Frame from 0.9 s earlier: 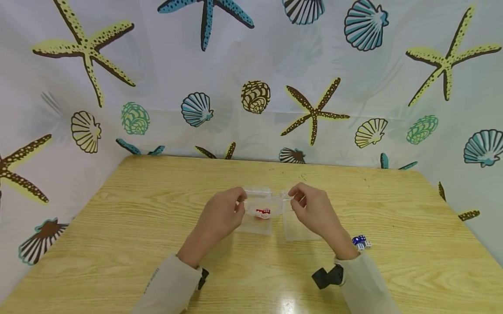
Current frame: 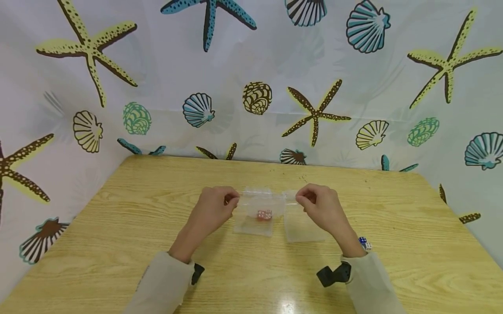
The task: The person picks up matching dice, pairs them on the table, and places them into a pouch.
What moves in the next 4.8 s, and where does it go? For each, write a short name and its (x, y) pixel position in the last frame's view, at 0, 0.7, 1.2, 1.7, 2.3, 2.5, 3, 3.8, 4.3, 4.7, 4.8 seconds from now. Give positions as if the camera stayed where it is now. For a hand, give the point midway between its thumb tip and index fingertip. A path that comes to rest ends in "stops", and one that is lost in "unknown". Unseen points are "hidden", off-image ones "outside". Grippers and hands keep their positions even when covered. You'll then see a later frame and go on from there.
sheer drawstring pouch with red dice: (264, 208) (269, 209) (264, 205) (257, 206) (218, 213) (208, 216) (204, 215) (207, 209) (208, 210) (210, 210) (212, 202)
left hand: (228, 195) (218, 187) (213, 183) (203, 182) (166, 187) (157, 187) (155, 185) (179, 196) (187, 204) (188, 202) (191, 201)
right hand: (279, 194) (292, 185) (295, 183) (286, 182) (252, 182) (241, 183) (234, 182) (221, 198) (217, 208) (221, 208) (227, 208)

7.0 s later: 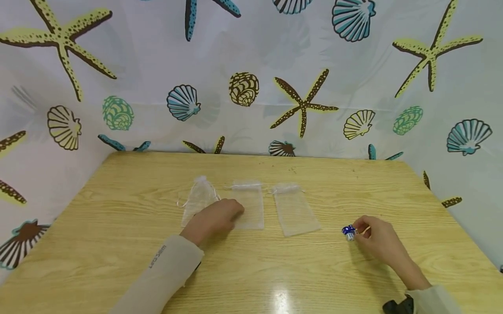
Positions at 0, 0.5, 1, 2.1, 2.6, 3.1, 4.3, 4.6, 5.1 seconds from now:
white die: (351, 236) (351, 236) (349, 238) (302, 235) (270, 243) (260, 252) stops
right hand: (330, 225) (328, 231) (326, 232) (284, 229) (256, 236) (246, 244) (290, 228) (309, 226) (331, 224)

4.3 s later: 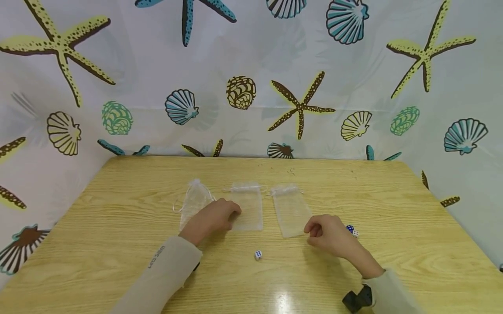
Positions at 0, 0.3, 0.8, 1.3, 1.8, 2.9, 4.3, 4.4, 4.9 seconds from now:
white die: (355, 233) (355, 233) (355, 233) (355, 233) (355, 233) (336, 236) (266, 251) stops
right hand: (289, 230) (307, 227) (329, 225) (335, 226) (333, 228) (316, 231) (253, 243) stops

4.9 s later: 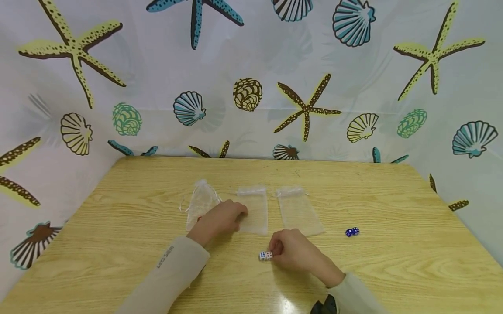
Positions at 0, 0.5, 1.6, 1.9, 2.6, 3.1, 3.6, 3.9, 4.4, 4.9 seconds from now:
sheer white drawstring pouch: (254, 209) (252, 216) (253, 205) (263, 206) (275, 208) (267, 202) (262, 201) stops
left hand: (231, 215) (229, 211) (230, 206) (237, 209) (246, 205) (237, 186) (235, 178) (239, 184) (242, 191) (244, 193)
right hand: (258, 245) (263, 235) (264, 190) (265, 184) (270, 182) (267, 181) (260, 185) (259, 187) (257, 191) (251, 193)

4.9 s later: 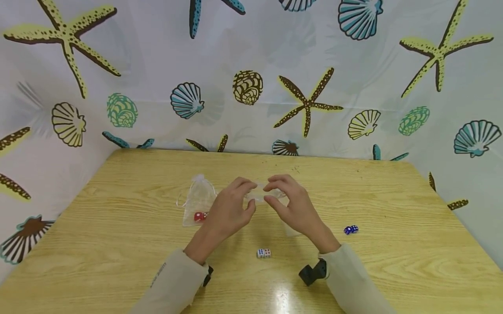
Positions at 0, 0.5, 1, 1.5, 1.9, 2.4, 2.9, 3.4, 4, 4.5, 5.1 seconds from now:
white die: (267, 253) (267, 253) (267, 253) (267, 253) (267, 253) (267, 253) (267, 253) (267, 253) (267, 252) (268, 247) (270, 220)
right hand: (250, 190) (253, 193) (252, 193) (251, 195) (252, 199) (258, 207) (257, 224) (254, 240) (253, 245) (254, 239) (254, 216)

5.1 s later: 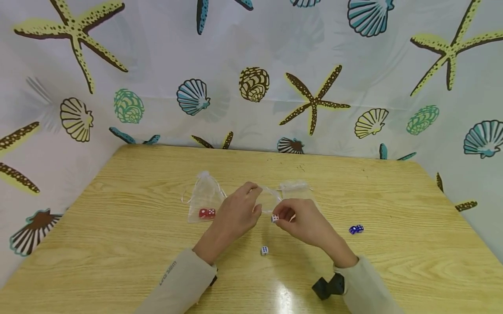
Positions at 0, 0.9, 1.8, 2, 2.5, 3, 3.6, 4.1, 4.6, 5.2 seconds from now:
white die: (264, 250) (264, 250) (264, 250) (264, 250) (264, 250) (264, 250) (264, 251) (264, 249) (268, 238) (271, 209)
white die: (275, 218) (272, 204) hidden hidden hidden hidden hidden hidden hidden hidden
right hand: (259, 214) (257, 201) (261, 199) (260, 199) (261, 209) (252, 230) (250, 239) (249, 240) (252, 231) (254, 205)

